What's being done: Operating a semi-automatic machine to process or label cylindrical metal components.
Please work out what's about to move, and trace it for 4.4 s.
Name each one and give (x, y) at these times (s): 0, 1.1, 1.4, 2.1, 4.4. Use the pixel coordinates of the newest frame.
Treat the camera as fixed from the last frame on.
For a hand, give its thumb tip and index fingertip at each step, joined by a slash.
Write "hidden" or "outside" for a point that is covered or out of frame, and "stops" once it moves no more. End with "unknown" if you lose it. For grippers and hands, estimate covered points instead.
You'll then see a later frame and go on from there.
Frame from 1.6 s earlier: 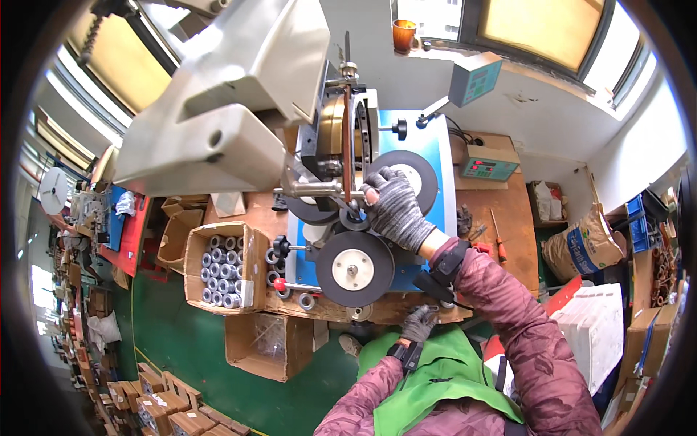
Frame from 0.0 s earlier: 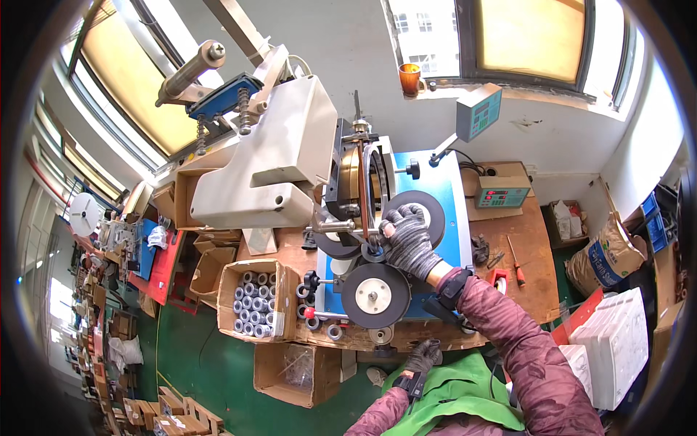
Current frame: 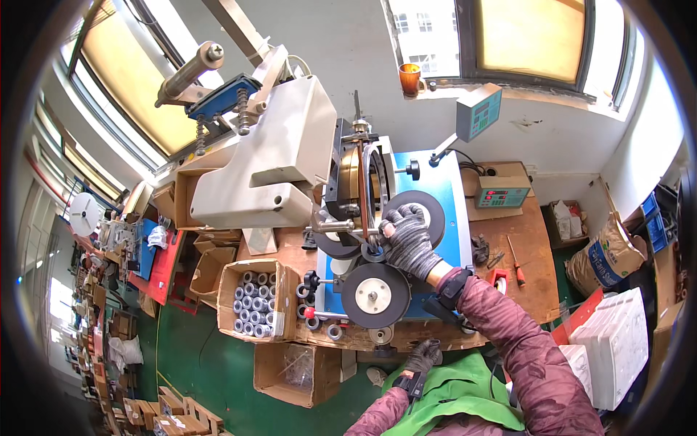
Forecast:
left hand: (426, 343)/(429, 341) (408, 354)/(409, 351) (395, 360)/(395, 356) (386, 367)/(387, 363) (295, 383)/(283, 365)
right hand: (384, 238)/(386, 228) (385, 239)/(385, 230) (382, 240)/(382, 231) (403, 239)/(406, 235) (304, 361)/(307, 368)

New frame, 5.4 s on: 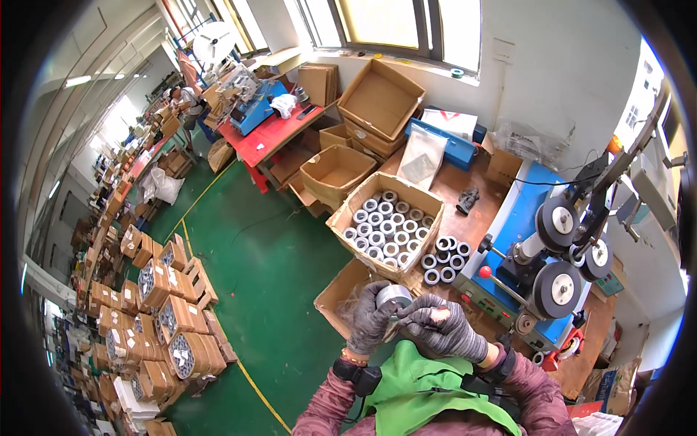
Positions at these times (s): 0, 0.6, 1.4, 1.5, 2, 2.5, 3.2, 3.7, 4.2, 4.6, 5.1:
tape-wrapped silver ring core: (393, 299) (382, 305) (355, 292) (347, 293) (264, 281) (351, 319) (320, 326) (390, 322) (436, 334) (448, 342) (446, 342)
small dark snips: (405, 317) (383, 317) (366, 282) (362, 279) (430, 304) (374, 317) (442, 324) (476, 331) stops
left hand: (393, 303)/(388, 288) (387, 308)/(379, 290) (362, 300)/(364, 293) (361, 300)/(358, 295) (272, 283)/(263, 276) (348, 316)/(351, 316) (318, 320)/(321, 319) (390, 316)/(388, 314) (438, 333)/(434, 325) (452, 340)/(447, 337) (450, 336)/(447, 333)
right hand: (410, 329)/(405, 322) (395, 334)/(390, 328) (375, 286)/(367, 288) (367, 289)/(361, 288) (439, 287)/(429, 295) (378, 320)/(373, 330) (433, 325)/(430, 328) (519, 371)/(519, 371) (545, 355)/(548, 361) (538, 372)/(538, 373) (538, 366)/(528, 371)

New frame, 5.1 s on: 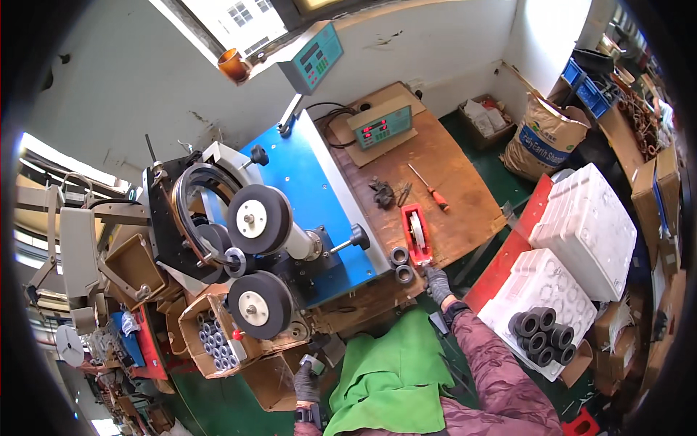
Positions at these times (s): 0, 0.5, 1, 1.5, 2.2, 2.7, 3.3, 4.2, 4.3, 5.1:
tape-wrapped silver ring core: (313, 365) (317, 369) (318, 367) (313, 363) (308, 369) (335, 362) (347, 335) (333, 343) (327, 350) (322, 352)
left hand: (306, 363)/(308, 357) (311, 368)/(310, 361) (311, 368)/(314, 359) (312, 366)/(318, 356) (309, 375)/(315, 363) (325, 377)/(325, 360) (334, 353)/(335, 348) (337, 351)/(334, 336) (331, 358)/(330, 341) (324, 359)/(323, 344)
right hand: (424, 264)/(422, 278) (429, 269)/(429, 274) (425, 289)/(424, 293) (354, 357)/(361, 353) (330, 371)/(331, 352) (336, 364)/(326, 342) (348, 341)/(349, 325) (393, 305)/(391, 296) (428, 265)/(434, 257) (426, 262)/(433, 261)

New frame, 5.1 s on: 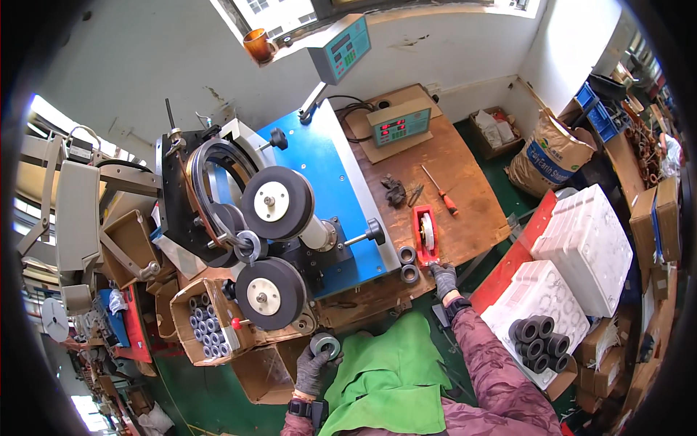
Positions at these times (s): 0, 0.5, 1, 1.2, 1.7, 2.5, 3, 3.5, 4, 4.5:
tape-wrapped silver ring core: (325, 347) (328, 353) (354, 337) (358, 339) (324, 344) hidden hidden hidden hidden hidden
left hand: (327, 354)/(325, 338) (330, 359)/(329, 345) (357, 349)/(351, 329) (363, 347)/(356, 328) (341, 355)/(335, 337) (221, 305)/(220, 302) (272, 294)/(274, 289) (330, 318)/(333, 312) (305, 329)/(307, 325) (319, 356)/(318, 356)
right hand: (429, 264)/(436, 263) (427, 270)/(426, 272) (382, 328)/(382, 314) (367, 342)/(371, 323) (337, 349)/(317, 341) (356, 363)/(355, 352) (424, 388)/(431, 384) (432, 401)/(437, 398) outside outside

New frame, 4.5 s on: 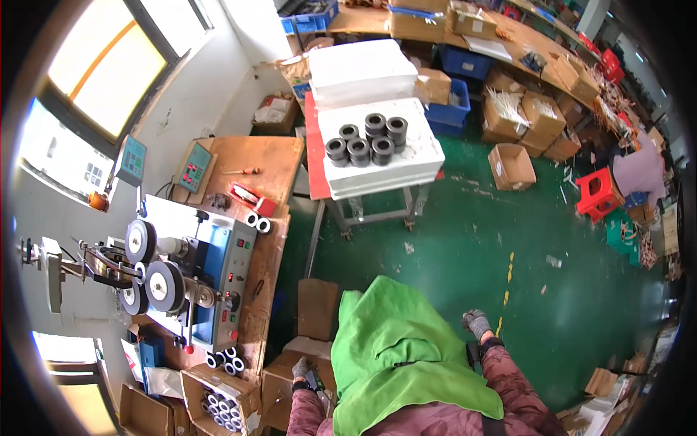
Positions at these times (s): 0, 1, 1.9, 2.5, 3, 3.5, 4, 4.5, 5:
left hand: (305, 356)/(308, 358) (292, 361)/(300, 359) (318, 200)/(318, 205) (330, 270)/(321, 268) (342, 326)/(341, 327) (321, 336)/(331, 337) (365, 393)/(369, 389) (319, 368)/(326, 366) (263, 296)/(271, 298)
right hand: (463, 314)/(463, 316) (453, 147)/(449, 149) (421, 144)/(431, 145) (420, 147)/(431, 149) (417, 143)/(427, 143) (435, 150)/(433, 141) (424, 138)/(435, 141) (433, 150)/(440, 140) (418, 154)/(435, 145)

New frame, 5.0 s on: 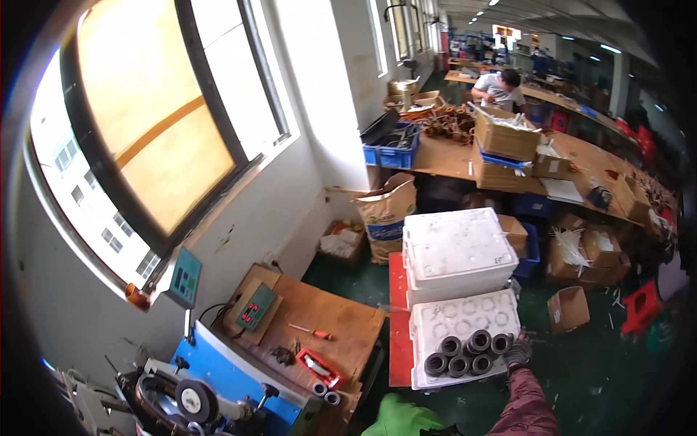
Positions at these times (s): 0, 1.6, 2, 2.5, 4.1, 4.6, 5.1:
right hand: (509, 338)/(526, 328) (513, 330)/(518, 325) (511, 321)/(523, 319) (512, 321)/(524, 319) unknown

